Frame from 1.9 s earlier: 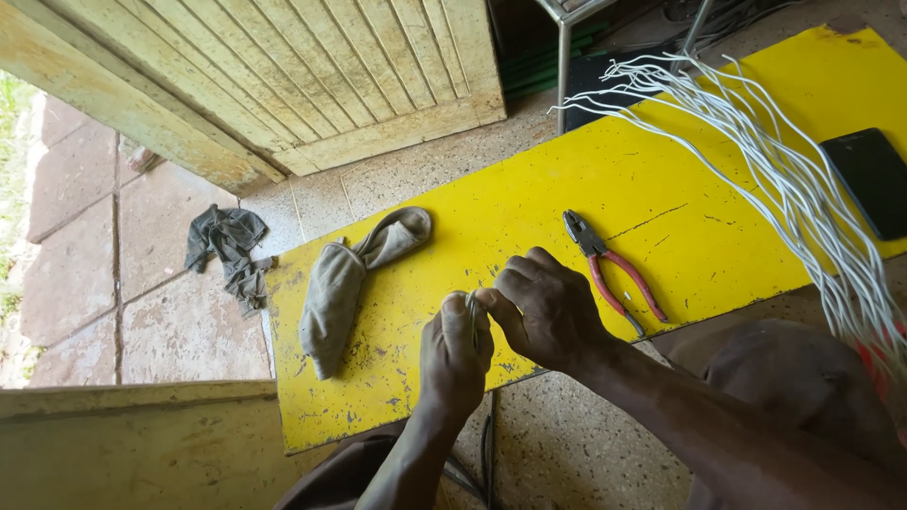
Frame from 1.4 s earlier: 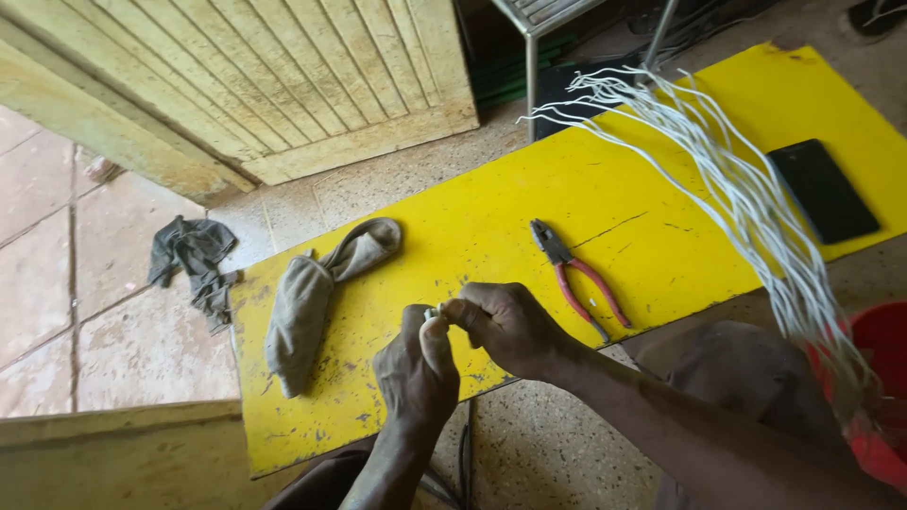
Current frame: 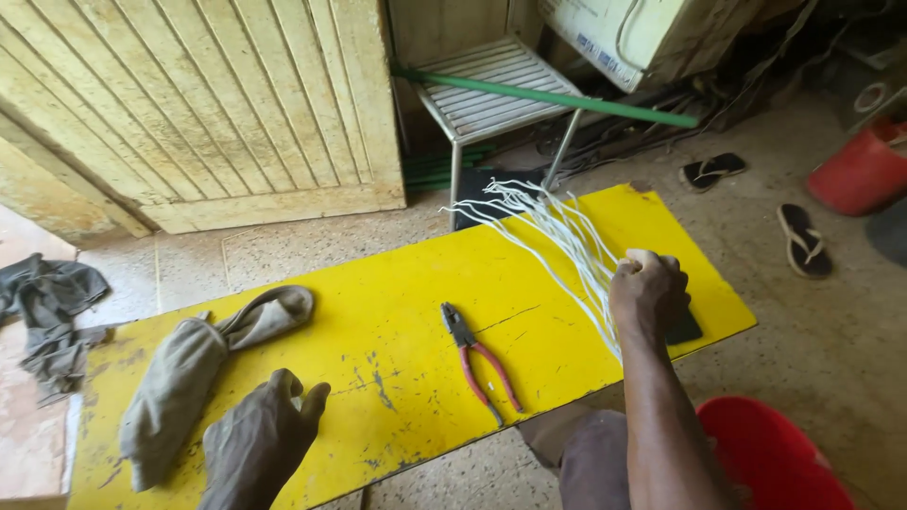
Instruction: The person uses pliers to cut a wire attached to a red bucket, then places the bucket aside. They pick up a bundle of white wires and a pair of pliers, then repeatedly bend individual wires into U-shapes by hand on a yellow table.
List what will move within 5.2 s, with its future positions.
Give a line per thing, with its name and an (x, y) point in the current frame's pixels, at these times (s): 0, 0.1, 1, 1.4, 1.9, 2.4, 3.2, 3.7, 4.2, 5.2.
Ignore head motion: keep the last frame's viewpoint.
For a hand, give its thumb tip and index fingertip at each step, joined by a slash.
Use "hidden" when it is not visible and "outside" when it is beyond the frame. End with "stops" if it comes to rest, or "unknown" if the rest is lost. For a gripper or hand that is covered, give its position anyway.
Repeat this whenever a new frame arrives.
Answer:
single white wire: hidden hidden hidden hidden hidden hidden (351, 317) (321, 307) (318, 325) (283, 383)
left hand: (327, 382)/(297, 398) (336, 382)/(307, 396) (347, 388)/(322, 403) (348, 391)/(324, 406) (354, 394)/(331, 412) (350, 397)/(329, 412) (252, 346)/(273, 320) (214, 332)/(234, 317) (206, 320)/(280, 309) (189, 353)/(216, 318)
right hand: (629, 264)/(623, 261) (629, 270)/(625, 270) (587, 278)/(591, 288) (595, 283)/(587, 285) (638, 303)/(636, 303) (612, 316)/(607, 316) (448, 332)/(432, 317) (425, 342)/(405, 323) (403, 372)/(374, 336) (390, 416)/(346, 379)

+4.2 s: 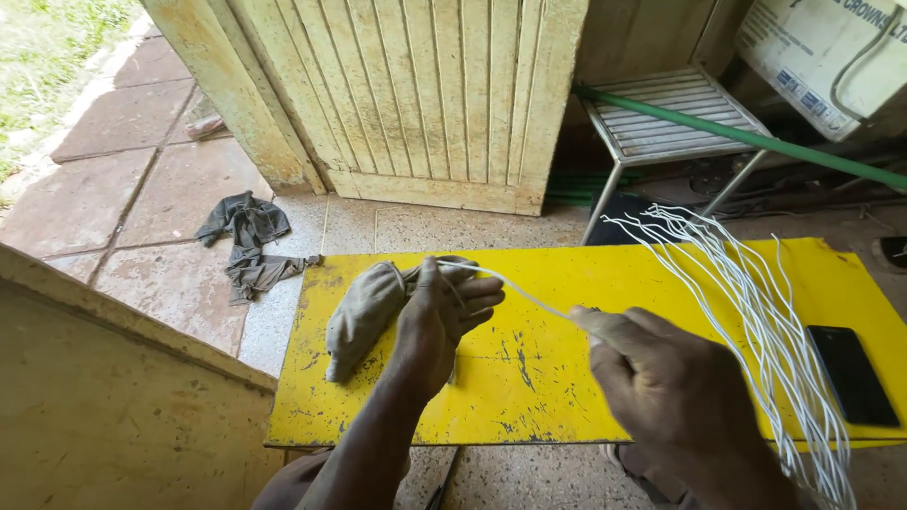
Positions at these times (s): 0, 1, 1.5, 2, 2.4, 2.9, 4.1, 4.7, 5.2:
single white wire: (519, 289) (477, 328) (521, 309) (494, 249) (403, 262) (458, 353) (471, 383) (493, 371) (492, 353)
left hand: (426, 263)/(478, 270) (416, 284)/(427, 265) (457, 332)/(471, 322) (420, 277)/(428, 273) (332, 253)/(340, 252) (408, 288)/(414, 288) (380, 273)/(429, 320) (456, 377)/(464, 374) (466, 339)/(473, 344)
right hand: (596, 346)/(574, 309) (560, 384)/(536, 339) (578, 314)/(586, 297) (564, 255)/(566, 255) (457, 291)/(467, 291) (475, 407)/(455, 418) (477, 415)/(460, 436) (527, 376)/(529, 393) (528, 379)/(509, 408)

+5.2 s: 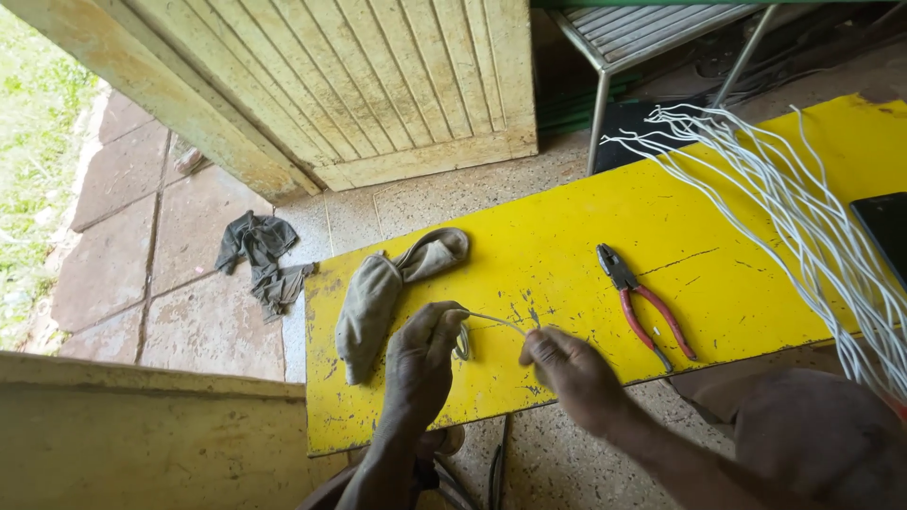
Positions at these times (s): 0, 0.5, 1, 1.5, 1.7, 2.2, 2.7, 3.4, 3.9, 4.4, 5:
single white wire: (493, 320) (503, 317) (442, 377) (471, 346) (491, 335) (496, 297) (455, 306) (408, 323) (432, 335) (491, 324) (477, 323)
left hand: (460, 315)/(472, 316) (478, 311)/(524, 305) (362, 287)/(406, 298) (401, 296)/(414, 288) (455, 346)/(466, 336) (428, 333)/(442, 331) (389, 284)/(403, 268) (356, 275)/(422, 299) (349, 281)/(408, 301) (461, 338)/(464, 334) (451, 311)/(486, 313)
right hand: (536, 338)/(526, 369) (498, 378)/(506, 420) (473, 411)/(486, 431) (512, 368)/(526, 373) (531, 336)/(547, 337) (559, 302)/(582, 290) (513, 345)/(521, 386) (505, 347)/(506, 346) (490, 378)/(487, 430) (531, 329)/(566, 344) (502, 359)/(497, 397)

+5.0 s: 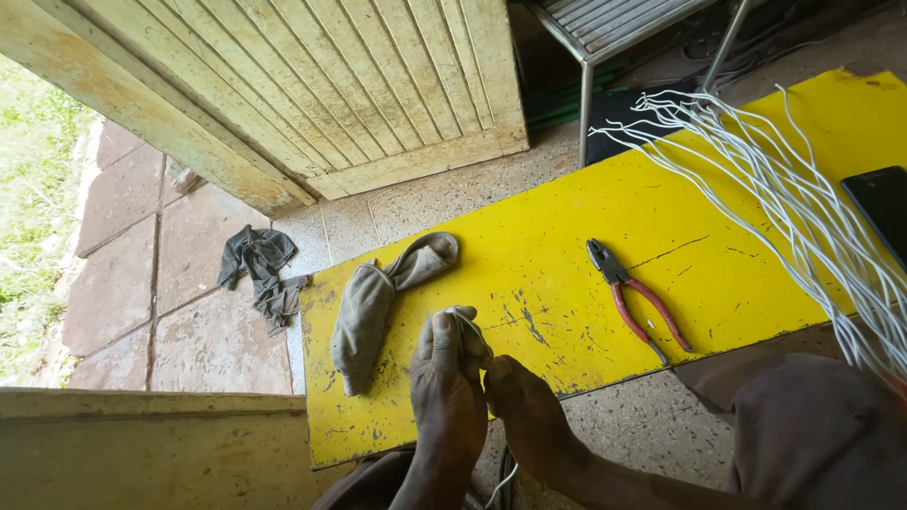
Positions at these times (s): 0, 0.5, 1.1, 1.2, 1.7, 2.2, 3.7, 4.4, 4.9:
single white wire: (468, 329) (457, 353) (397, 336) (398, 335) (492, 323) (478, 304) (463, 313) (480, 300) (446, 322)
left hand: (440, 319)/(476, 319) (419, 293)/(476, 329) (308, 300)/(387, 316) (308, 305)/(382, 320) (470, 334)/(464, 353) (448, 301)/(460, 315) (400, 287)/(411, 295) (449, 297)/(459, 308) (407, 293)/(451, 302)
right hand: (495, 363)/(493, 401) (502, 354)/(516, 394) (477, 401)/(494, 446) (476, 399)/(497, 444) (538, 307)/(574, 338) (521, 334)/(522, 366) (520, 326)/(528, 361) (540, 298)/(540, 325) (508, 341)/(527, 393)

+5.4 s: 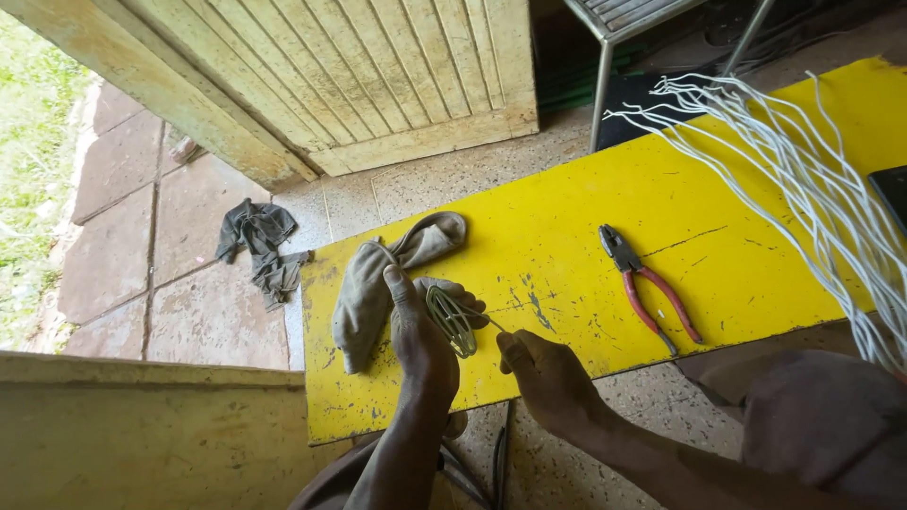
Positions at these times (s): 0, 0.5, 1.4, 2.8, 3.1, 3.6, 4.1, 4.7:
single white wire: (451, 320) (460, 326) (445, 326) (526, 340) (531, 333) (515, 309) (501, 294) (515, 304)
left hand: (388, 273)/(459, 292) (416, 279)/(458, 307) (405, 263)/(428, 302) (531, 309)/(543, 364) (523, 302)/(552, 350) (492, 297)/(540, 324) (499, 311)/(512, 302) (498, 318)/(514, 284)
right hand: (502, 338)/(503, 374) (477, 391)/(469, 418) (482, 414)/(472, 383) (533, 311)/(539, 297) (541, 305)/(543, 277) (525, 301)/(552, 312) (529, 303)/(515, 297) (519, 323)/(513, 332)

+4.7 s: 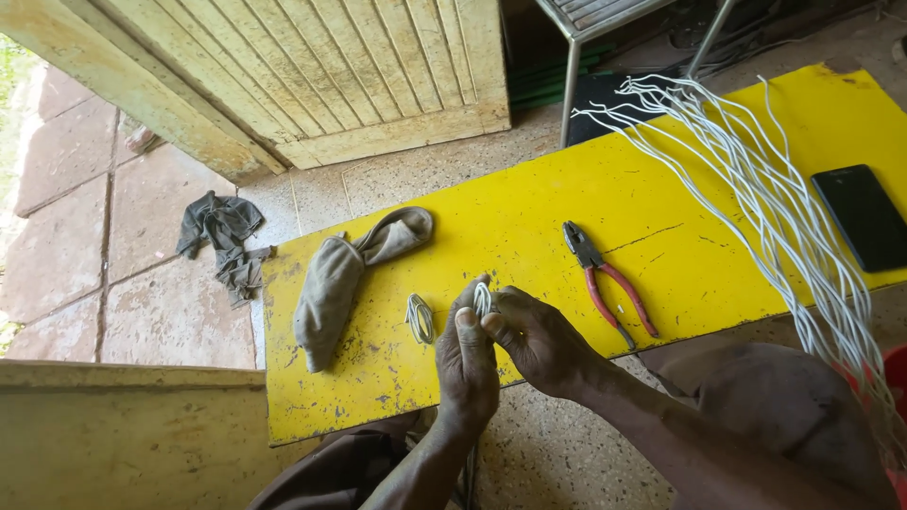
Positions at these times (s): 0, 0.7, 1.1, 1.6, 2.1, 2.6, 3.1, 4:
single white wire: (482, 300) (484, 292) (478, 291) (487, 300) (484, 290) (479, 299) (506, 287) (433, 303)
left hand: (465, 314)/(482, 280) (461, 299)/(501, 297) (464, 280)/(501, 310) (478, 298)/(500, 323) (473, 302)/(495, 327) (473, 314)/(489, 296) (504, 310)/(509, 275) (425, 319)/(433, 314)
right hand: (484, 320)/(480, 329) (496, 309)/(512, 313) (493, 301)/(498, 303) (502, 303)/(511, 300) (496, 291)/(508, 292) (492, 305)/(501, 325) (513, 287)/(498, 306) (494, 300)/(501, 314)

